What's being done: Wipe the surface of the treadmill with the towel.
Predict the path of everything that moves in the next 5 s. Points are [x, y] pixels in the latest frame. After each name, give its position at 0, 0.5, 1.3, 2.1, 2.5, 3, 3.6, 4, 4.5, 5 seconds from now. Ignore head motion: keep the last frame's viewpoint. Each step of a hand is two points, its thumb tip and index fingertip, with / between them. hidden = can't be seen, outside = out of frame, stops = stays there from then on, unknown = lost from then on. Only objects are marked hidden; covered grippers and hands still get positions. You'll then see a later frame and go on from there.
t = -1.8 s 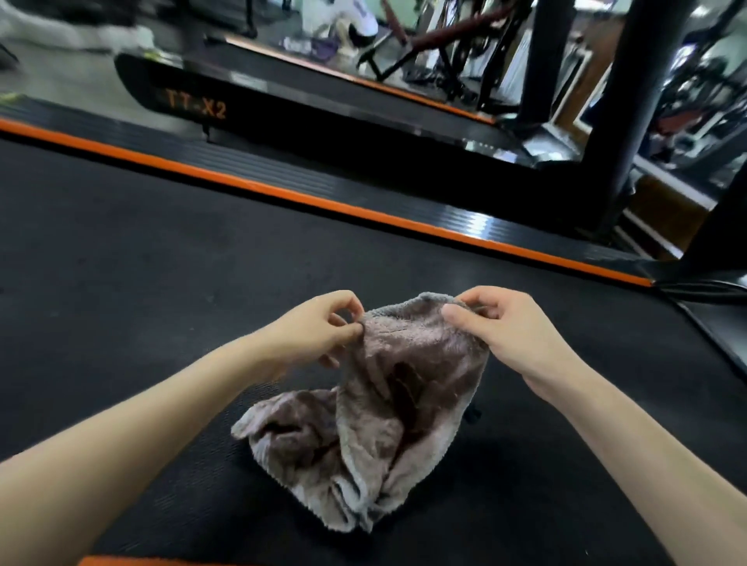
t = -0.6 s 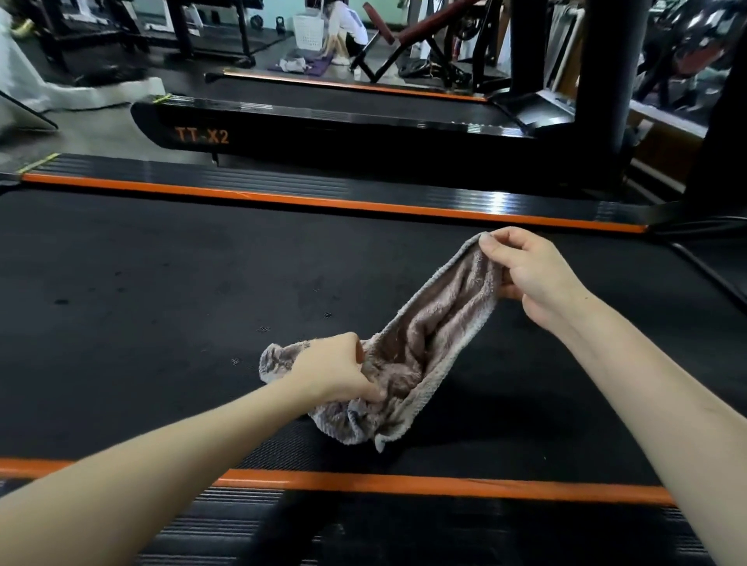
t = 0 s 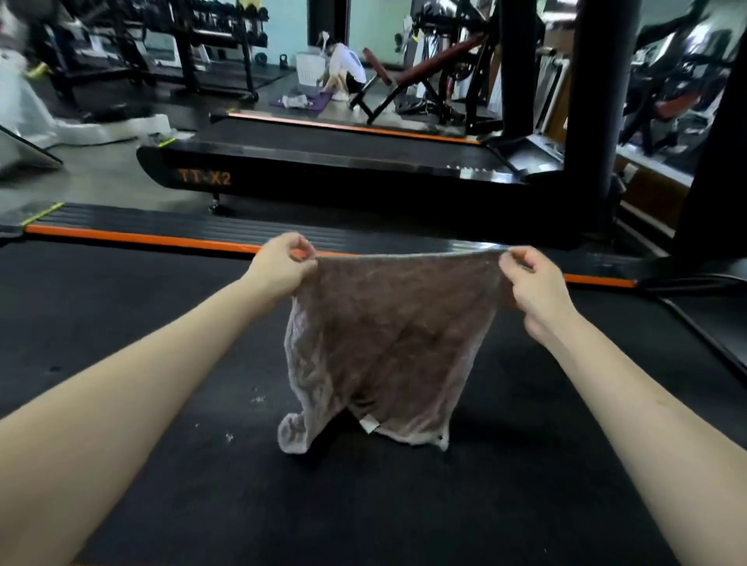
gray-brown towel: [388, 341] [412, 367] [385, 412] [371, 412] [376, 410] [475, 423] [633, 460] [737, 493] outside outside
left hand: [312, 262]/[314, 257] [310, 349]/[318, 347] [302, 396]/[289, 380] [329, 371]/[327, 384] [355, 351]/[368, 347] [350, 387]/[365, 382] [519, 449]/[518, 417] [521, 453]/[517, 416] [576, 446]/[567, 415] [584, 442]/[559, 405]
right hand: [499, 252]/[494, 255] [513, 365]/[516, 367] [469, 432]/[496, 433] [419, 422]/[409, 417] [394, 378]/[398, 372] [449, 445]/[454, 379] [623, 466]/[607, 418] [705, 477]/[692, 440] outside outside

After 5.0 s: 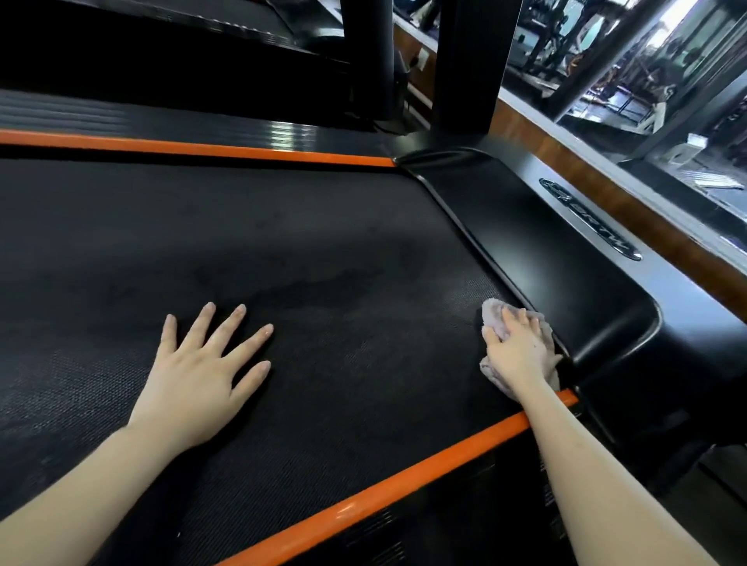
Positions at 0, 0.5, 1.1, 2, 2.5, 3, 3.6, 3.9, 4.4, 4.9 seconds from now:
gray-brown towel: [518, 345] [372, 302] [436, 272] [370, 258] [334, 231] [280, 194] [400, 213] [402, 274] [374, 319] [342, 324]
left hand: [261, 361]/[264, 315] [252, 347]/[246, 334] [271, 296]/[262, 277] [262, 274]/[253, 263] [258, 247]/[248, 226] [259, 245]/[245, 222] [258, 246]/[243, 225] [258, 248]/[243, 225] [254, 259]/[244, 234] [239, 314]/[233, 286]
right hand: [490, 329]/[501, 310] [366, 328]/[337, 283] [421, 273]/[415, 238] [352, 247]/[338, 227] [315, 230]/[304, 215] [261, 192]/[245, 171] [387, 212]/[381, 205] [401, 285]/[378, 257] [338, 339]/[326, 305] [315, 335]/[295, 314]

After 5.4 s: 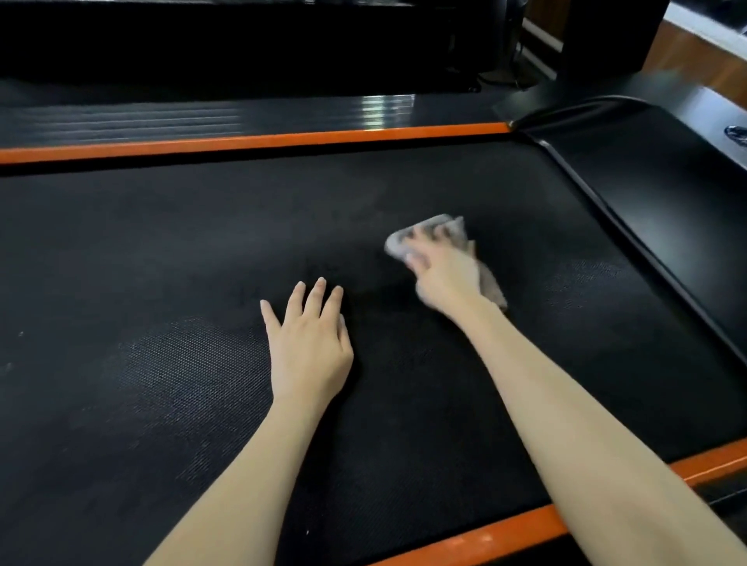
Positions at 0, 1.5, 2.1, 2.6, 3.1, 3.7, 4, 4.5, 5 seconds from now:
gray-brown towel: [442, 259] [671, 376] [668, 348] [575, 218] [571, 217] [559, 197] [661, 316] [655, 331] [504, 333]
left hand: [338, 316]/[334, 288] [358, 320]/[331, 282] [426, 291]/[412, 255] [475, 268]/[462, 236] [478, 265]/[466, 232] [478, 267]/[466, 235] [474, 270]/[464, 238] [410, 301]/[408, 280] [264, 351]/[270, 312]
right hand: [415, 257]/[409, 230] [642, 378]/[655, 323] [638, 342]/[639, 297] [560, 209]/[550, 196] [556, 214]/[548, 190] [547, 198]/[542, 186] [645, 315]/[627, 286] [628, 314]/[623, 286] [477, 333]/[470, 296]

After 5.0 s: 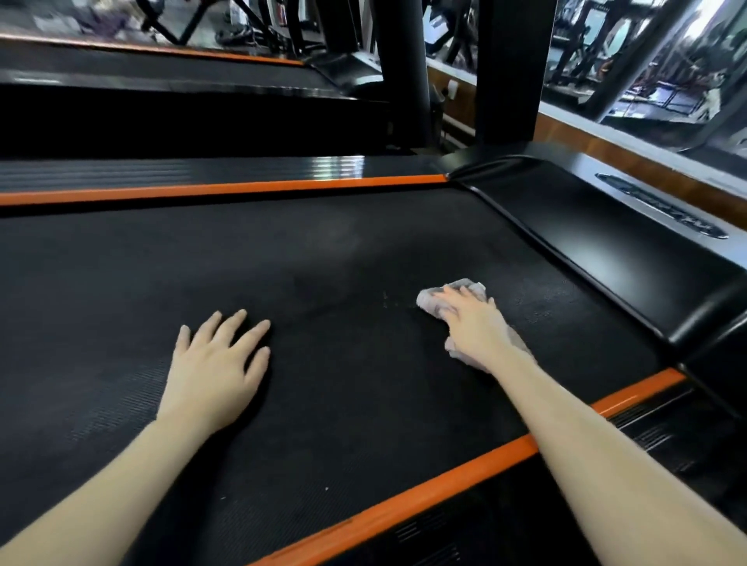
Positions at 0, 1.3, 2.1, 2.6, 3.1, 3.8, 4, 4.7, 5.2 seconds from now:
gray-brown towel: [468, 320] [376, 307] [357, 246] [348, 245] [378, 248] [321, 235] [309, 259] [353, 211] [291, 231]
left hand: [263, 346]/[265, 315] [247, 338]/[249, 328] [250, 283]/[250, 262] [246, 282]/[242, 263] [243, 284]/[240, 264] [228, 261]/[225, 243] stops
right hand: [446, 322]/[436, 294] [362, 322]/[341, 284] [334, 243]/[332, 229] [326, 245]/[321, 232] [361, 240]/[358, 228] [298, 234]/[295, 224] [300, 263]/[281, 249] [337, 225]/[339, 201] [272, 229]/[264, 218]

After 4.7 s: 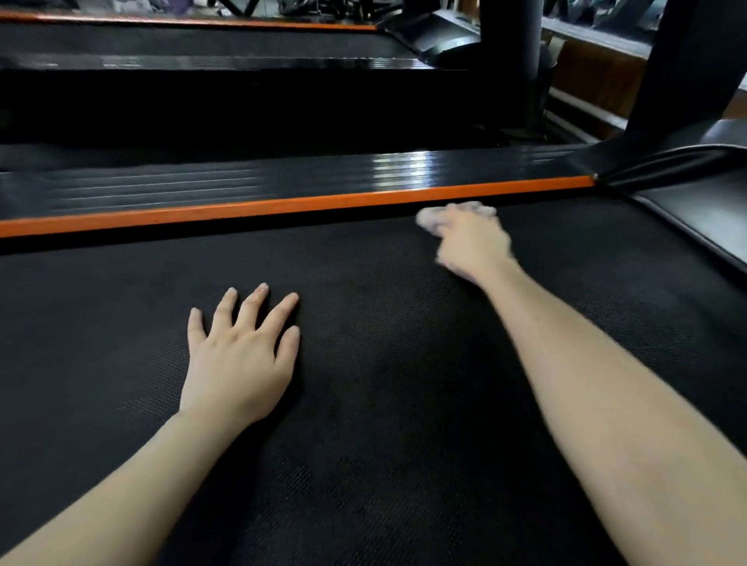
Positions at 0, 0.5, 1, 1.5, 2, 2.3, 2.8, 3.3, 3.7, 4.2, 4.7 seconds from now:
gray-brown towel: [462, 235] [380, 269] [409, 416] outside [469, 492] outside outside outside outside outside outside
left hand: [292, 325]/[291, 286] [292, 324]/[291, 288] [284, 357]/[279, 317] [247, 550]/[248, 455] [251, 529]/[252, 449] outside/[253, 483] outside/[259, 534] outside/[362, 534] outside/[446, 485] outside/[443, 495] outside/[449, 488]
right hand: [439, 254]/[442, 218] [356, 268]/[342, 247] [374, 417]/[339, 396] outside [425, 482]/[399, 429] outside outside outside outside outside [730, 471]/[703, 389]

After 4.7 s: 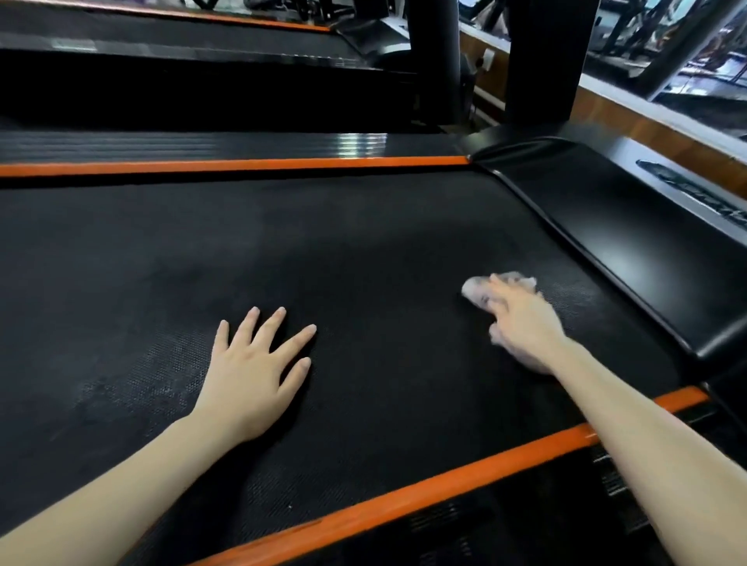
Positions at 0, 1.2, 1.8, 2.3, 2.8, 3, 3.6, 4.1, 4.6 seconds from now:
gray-brown towel: [509, 312] [254, 280] [255, 224] [306, 214] [241, 208] [222, 255] [225, 292] [206, 344] [195, 376]
left hand: [306, 358]/[313, 318] [154, 274]/[159, 251] [152, 271]/[160, 250] [154, 271]/[162, 252] [149, 268]/[148, 248] [148, 270]/[148, 249] [142, 272]/[149, 248] [69, 355]/[76, 318] [68, 356]/[75, 318]
right hand: [494, 323]/[488, 280] [256, 301]/[212, 275] [242, 224]/[229, 205] [293, 207]/[288, 191] [217, 200]/[214, 189] [208, 268]/[190, 260] [218, 301]/[188, 293] [184, 358]/[155, 338] [166, 388]/[143, 366]

